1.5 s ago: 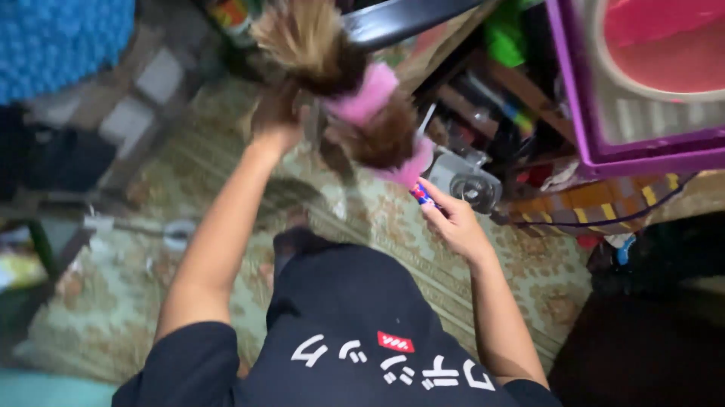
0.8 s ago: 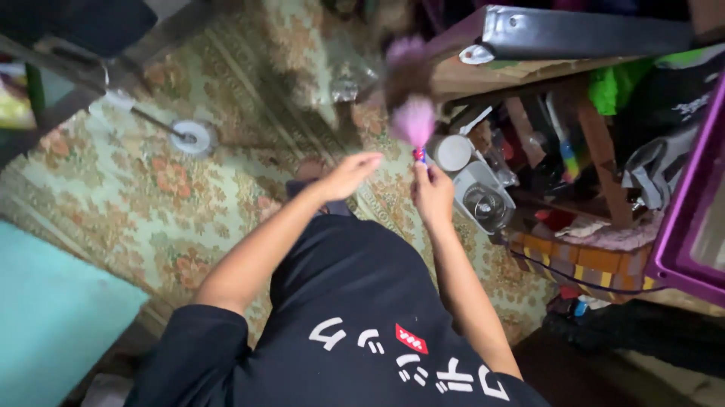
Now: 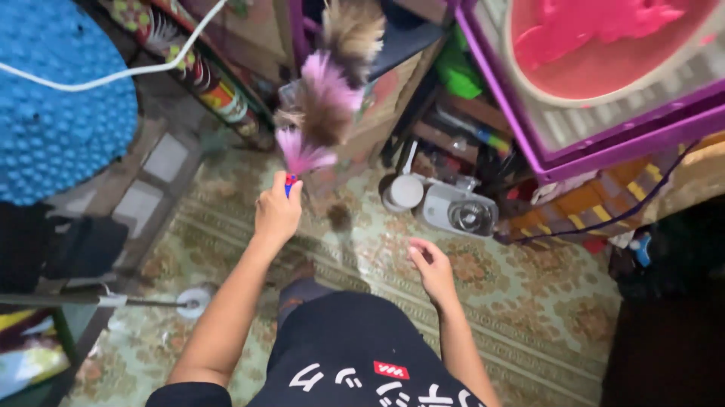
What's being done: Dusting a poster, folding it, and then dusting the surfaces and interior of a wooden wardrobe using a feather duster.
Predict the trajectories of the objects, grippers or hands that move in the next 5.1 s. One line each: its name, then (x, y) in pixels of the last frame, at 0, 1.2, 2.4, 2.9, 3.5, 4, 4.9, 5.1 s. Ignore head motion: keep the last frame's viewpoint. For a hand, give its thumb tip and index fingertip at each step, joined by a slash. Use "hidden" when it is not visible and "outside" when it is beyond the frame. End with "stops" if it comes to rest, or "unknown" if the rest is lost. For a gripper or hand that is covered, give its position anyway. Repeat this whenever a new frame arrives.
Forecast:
pink and brown feather duster: (323, 96) (367, 2) (589, 180) (471, 168) (393, 59) (336, 83) (326, 124) (316, 148)
purple-backed plastic cabinet door with red oval: (600, 62) (600, 62) (600, 62) outside outside outside outside outside
tan plastic cabinet door with black taped edge: (379, 102) (379, 102) (379, 102) (379, 102) (379, 102) (379, 102) (370, 105) (358, 112)
left hand: (299, 185)/(290, 184) (349, 119)/(340, 112) (554, 197)/(565, 182) (515, 138)/(484, 108) (278, 9)/outside outside (278, 181)/(266, 160) (280, 207)/(270, 187)
right hand: (410, 250)/(410, 240) (475, 262)/(472, 256) (527, 260)/(526, 251) (485, 261)/(480, 255) (369, 163)/(375, 150) (380, 164)/(381, 152) (386, 196)/(389, 181) (382, 213)/(384, 199)

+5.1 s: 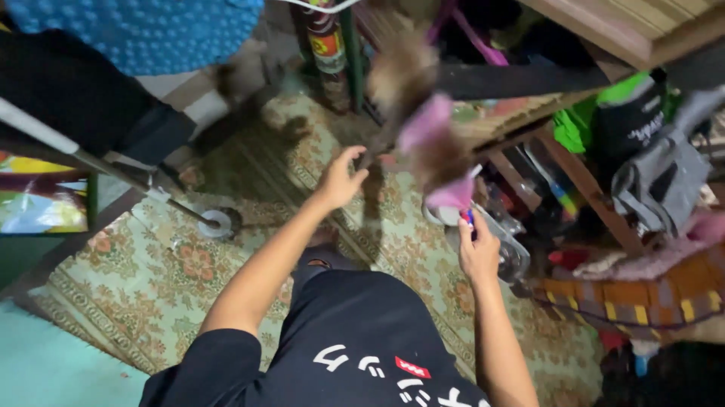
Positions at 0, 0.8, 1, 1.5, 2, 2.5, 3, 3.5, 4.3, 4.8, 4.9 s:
pink and brown feather duster: (428, 130) (462, 172) (468, 178) (503, 167) (480, 176) (529, 176) (536, 189) (497, 164) (507, 132) (468, 170) (468, 180)
purple-backed plastic cabinet door with red oval: (646, 25) hidden hidden hidden hidden hidden outside outside hidden hidden hidden
tan plastic cabinet door with black taped edge: (487, 113) (501, 117) (500, 122) (522, 138) (551, 158) (559, 152) (527, 143) (527, 143) (512, 144) (531, 147) (540, 158)
left hand: (366, 170)/(365, 147) (428, 103)/(435, 71) (428, 111)/(436, 84) (454, 173)/(458, 161) (448, 184)/(460, 179) (458, 190)/(463, 181) outside outside (447, 173)/(450, 153) (437, 164)/(440, 141) (439, 174)/(443, 149)
right hand: (464, 219)/(469, 207) (433, 212)/(425, 222) (441, 220)/(432, 228) (440, 221)/(433, 224) (427, 216)/(420, 216) (453, 238)/(449, 235) (477, 259)/(467, 260) (478, 257)/(479, 253) (506, 232)/(514, 233) (427, 235)/(416, 238) (425, 231)/(411, 235)

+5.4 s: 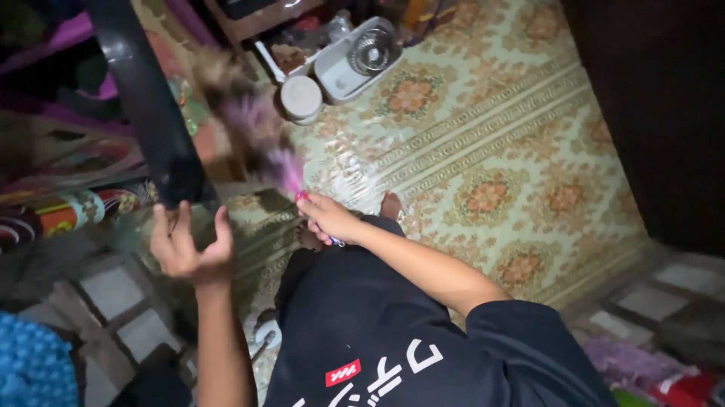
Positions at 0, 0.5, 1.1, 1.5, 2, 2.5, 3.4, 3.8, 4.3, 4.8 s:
pink and brown feather duster: (252, 122) (255, 144) (416, 94) (552, 112) (652, 139) outside outside outside outside hidden
tan plastic cabinet door with black taped edge: (181, 113) (128, 108) (290, 119) (362, 111) hidden hidden hidden hidden hidden hidden
left hand: (225, 208)/(185, 205) (111, 232)/(80, 217) (318, 177)/(311, 167) (461, 170)/(467, 158) (542, 139)/(544, 135) (653, 49)/(652, 51) (700, 23)/(694, 25) (708, 42)/(701, 41) outside outside
right hand: (300, 201)/(300, 212) (326, 202)/(330, 201) (463, 163)/(460, 170) (572, 188)/(560, 189) (629, 206)/(616, 211) (712, 135)/(701, 147) outside outside outside unknown

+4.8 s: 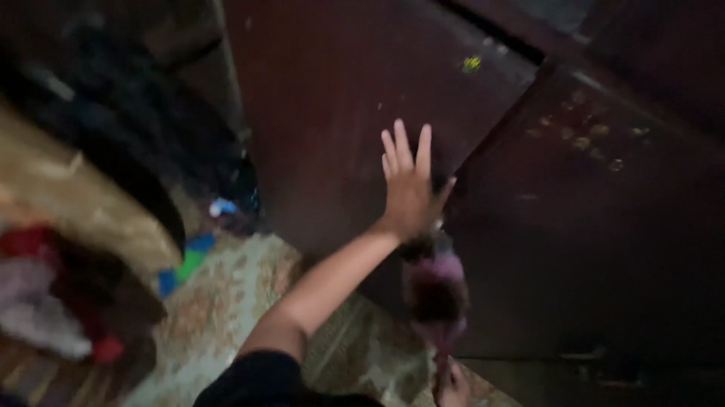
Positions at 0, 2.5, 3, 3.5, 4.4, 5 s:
pink and brown feather duster: hidden (373, 190) (418, 196) (411, 195) (429, 179) (408, 189)
dark wooden wardrobe door: (357, 136) hidden hidden (186, 232) (146, 143) (146, 143)

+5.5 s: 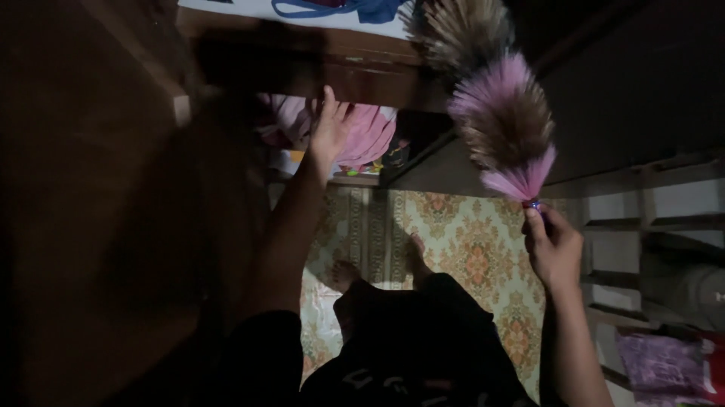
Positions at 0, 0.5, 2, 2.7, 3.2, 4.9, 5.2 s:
pink and brown feather duster: (496, 102) (447, 77) (405, 195) (108, 270) outside hidden outside
wooden drawer holding handbags: (323, 66) (335, 111) (350, 145) stops
left hand: (327, 78)/(318, 86) (325, 152)/(320, 149) (398, 301)/(395, 302) (340, 360)/(339, 359) (314, 390)/(311, 388) unknown
right hand: (530, 210)/(529, 209) (490, 164)/(497, 156) (506, 192)/(489, 180) (324, 260)/(295, 227) outside unknown

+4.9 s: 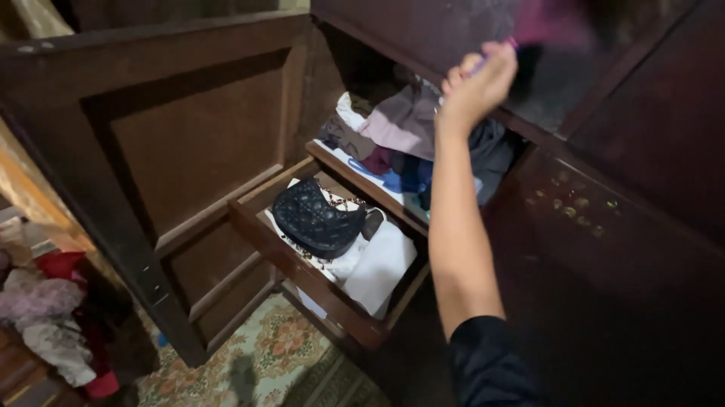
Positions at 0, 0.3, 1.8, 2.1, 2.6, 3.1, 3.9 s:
pink and brown feather duster: (561, 20) (504, 89) (210, 292) (272, 239) (293, 215) (294, 217) (281, 261)
right hand: (511, 52)/(486, 52) (448, 157)/(435, 159) (274, 345)/(275, 347) (296, 317)/(296, 329) (324, 267)/(323, 254) (321, 255)/(319, 245) (313, 340)/(309, 319)

